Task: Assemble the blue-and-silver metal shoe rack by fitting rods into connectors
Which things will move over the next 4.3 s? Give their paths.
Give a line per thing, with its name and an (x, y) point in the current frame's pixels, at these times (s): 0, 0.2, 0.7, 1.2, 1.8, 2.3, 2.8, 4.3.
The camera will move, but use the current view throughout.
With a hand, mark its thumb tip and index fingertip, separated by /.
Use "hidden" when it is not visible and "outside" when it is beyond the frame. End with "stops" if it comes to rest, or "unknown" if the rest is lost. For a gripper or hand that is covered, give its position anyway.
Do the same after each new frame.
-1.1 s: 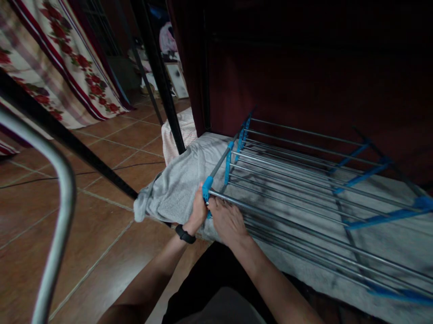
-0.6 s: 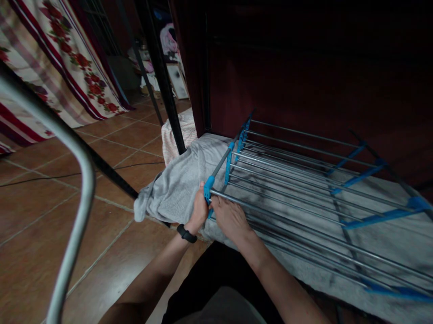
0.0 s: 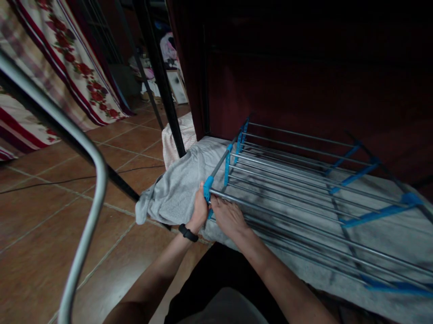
blue-and-silver metal shoe rack: (286, 187) (286, 188) (283, 184) (281, 183) (281, 183) (284, 181) (284, 181) (296, 187)
right hand: (216, 204)/(210, 196) (215, 204)/(209, 195) (217, 206)/(211, 193) (214, 206)/(209, 194) (214, 206)/(210, 199) (221, 209)/(221, 207) (221, 208)/(221, 205) (223, 209)/(221, 201)

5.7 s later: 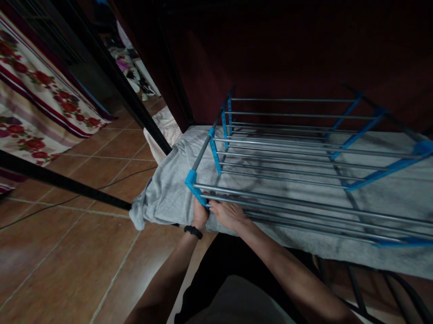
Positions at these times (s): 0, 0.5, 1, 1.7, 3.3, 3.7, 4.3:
blue-and-silver metal shoe rack: (283, 162) (283, 162) (282, 161) (282, 162) (274, 156) stops
right hand: (211, 209)/(208, 205) (210, 206)/(206, 202) (225, 223)/(218, 216) (228, 214)/(224, 211) (229, 206)/(228, 212) unknown

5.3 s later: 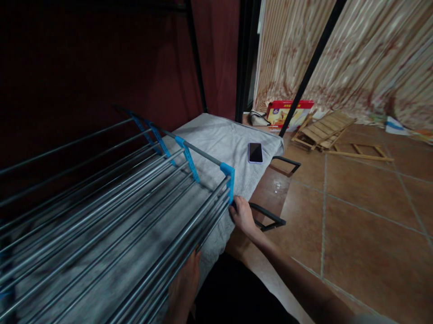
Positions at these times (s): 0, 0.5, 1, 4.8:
blue-and-silver metal shoe rack: (122, 212) (122, 214) (117, 222) (126, 217)
left hand: (197, 254)/(200, 242) (197, 256)/(201, 248) (193, 273)/(197, 253) (28, 223)/(46, 200)
right hand: (232, 207)/(229, 204) (232, 208)/(228, 205) (230, 210)/(228, 205) (172, 150)/(176, 152)

